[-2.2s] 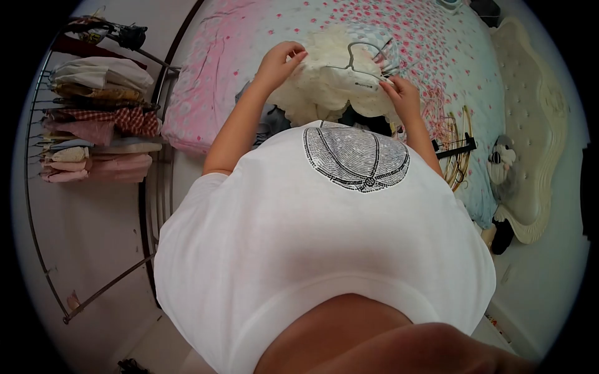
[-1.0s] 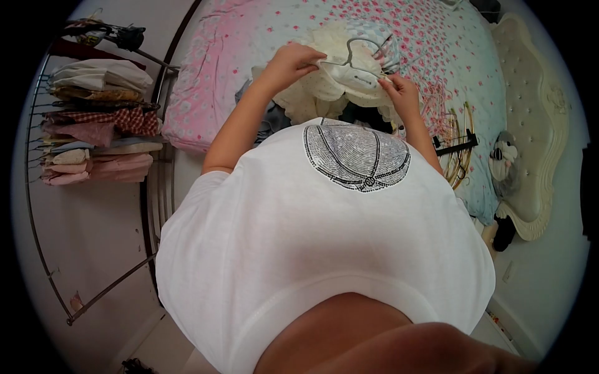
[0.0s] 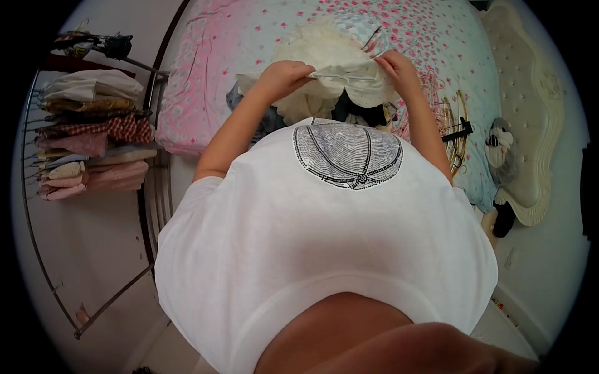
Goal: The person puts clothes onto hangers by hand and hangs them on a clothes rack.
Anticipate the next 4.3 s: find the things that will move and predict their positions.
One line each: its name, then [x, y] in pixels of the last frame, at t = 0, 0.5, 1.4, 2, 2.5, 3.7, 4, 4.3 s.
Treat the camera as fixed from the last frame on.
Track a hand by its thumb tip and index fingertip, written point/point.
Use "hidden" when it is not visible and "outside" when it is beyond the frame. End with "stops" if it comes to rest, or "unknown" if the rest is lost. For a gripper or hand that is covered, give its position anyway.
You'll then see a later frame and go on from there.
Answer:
cream dress with black bows: [329, 77] [326, 82] [328, 80] [327, 80] [323, 79] [326, 71] [334, 75] [345, 89]
pale gray wire hanger: [344, 65] [330, 57] [341, 55] [345, 54] [339, 55] [339, 40] [356, 40] [353, 36]
left hand: [310, 80]/[312, 72] [297, 65]/[300, 58] [294, 61]/[294, 55] [293, 61]/[295, 53] [288, 57]/[291, 49] [283, 50]/[272, 40] [282, 52]/[279, 45] [293, 52]/[294, 43]
right hand: [378, 60]/[381, 62] [378, 78]/[379, 71] [383, 78]/[393, 71] [382, 81]/[385, 75] [378, 77]/[384, 79] [399, 70]/[396, 69] [420, 76]/[416, 74] [408, 76]/[406, 79]

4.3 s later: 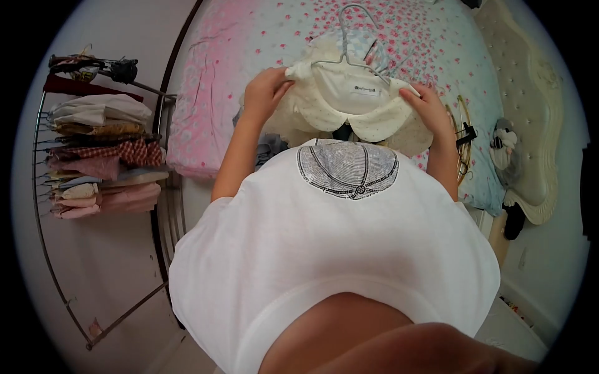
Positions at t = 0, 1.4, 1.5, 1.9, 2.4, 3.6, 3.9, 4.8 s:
cream dress with black bows: [342, 112] [319, 131] [313, 134] [270, 145] [180, 175] [198, 100] [203, 94] [197, 93]
pale gray wire hanger: [344, 59] [304, 99] [294, 102] [232, 117] [124, 157] [221, 13] [231, 14] [195, 16]
left hand: [290, 80]/[289, 71] [262, 140]/[256, 136] [254, 145]/[249, 141] [211, 161]/[208, 158] [147, 193]/[130, 193] [183, 113]/[184, 106] [185, 112]/[187, 108] [174, 110]/[168, 103]
right hand: [401, 93]/[400, 95] [371, 89]/[365, 83] [366, 88]/[360, 82] [312, 88]/[314, 82] [160, 111]/[163, 102] [244, 39]/[257, 39] [250, 41]/[266, 43] [241, 39]/[253, 38]

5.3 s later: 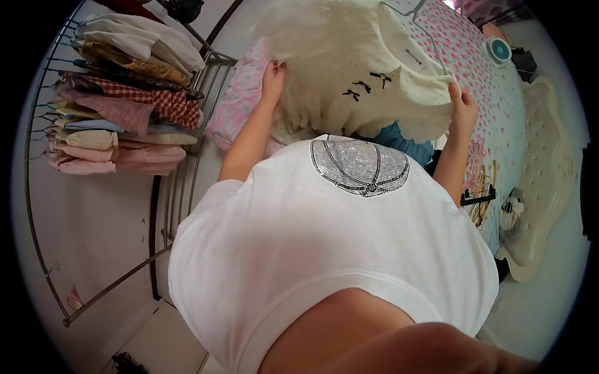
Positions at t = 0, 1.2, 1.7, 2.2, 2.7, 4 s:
cream dress with black bows: [348, 79] [335, 104] [336, 105] [337, 107] [341, 112] [343, 114]
pale gray wire hanger: [415, 14] [359, 58] [358, 61] [373, 54] [365, 67] [336, 62]
left hand: [286, 64]/[284, 61] [275, 83]/[266, 75] [278, 70]/[266, 65] [268, 76]/[270, 76] [292, 81]/[293, 81] [298, 82]/[297, 77]
right hand: [451, 85]/[450, 86] [422, 94]/[424, 99] [420, 99]/[421, 102] [429, 97]/[429, 101] [427, 101]/[429, 105] [411, 90]/[414, 92]

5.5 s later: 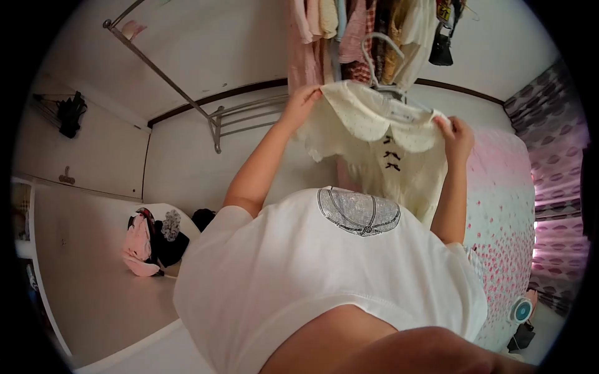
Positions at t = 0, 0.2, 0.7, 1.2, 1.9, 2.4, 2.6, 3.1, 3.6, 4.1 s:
cream dress with black bows: [388, 150] [356, 115] [287, 84] [281, 80] [271, 61] [250, 57] [249, 50] [250, 53] [233, 48] [235, 46]
pale gray wire hanger: [376, 84] [349, 41] [310, 24] [265, 42] [257, 32] [252, 28] [252, 25] [249, 26] [218, 22] [231, 10]
left hand: [321, 94]/[323, 87] [290, 76]/[269, 56] [242, 73]/[227, 65] [236, 67]/[228, 61] [237, 53]/[237, 50] [222, 48]/[223, 45] [221, 41]/[221, 33] [226, 39]/[226, 39] [204, 40]/[206, 42] [235, 22]/[238, 20]
right hand: [435, 118]/[445, 123] [412, 71]/[422, 79] [336, 34]/[345, 40] [317, 42]/[326, 45] [296, 23]/[302, 24] [276, 24]/[284, 26] [278, 24]/[284, 27] [283, 25]/[292, 27] [278, 23]/[282, 14] [228, 44]/[237, 24]

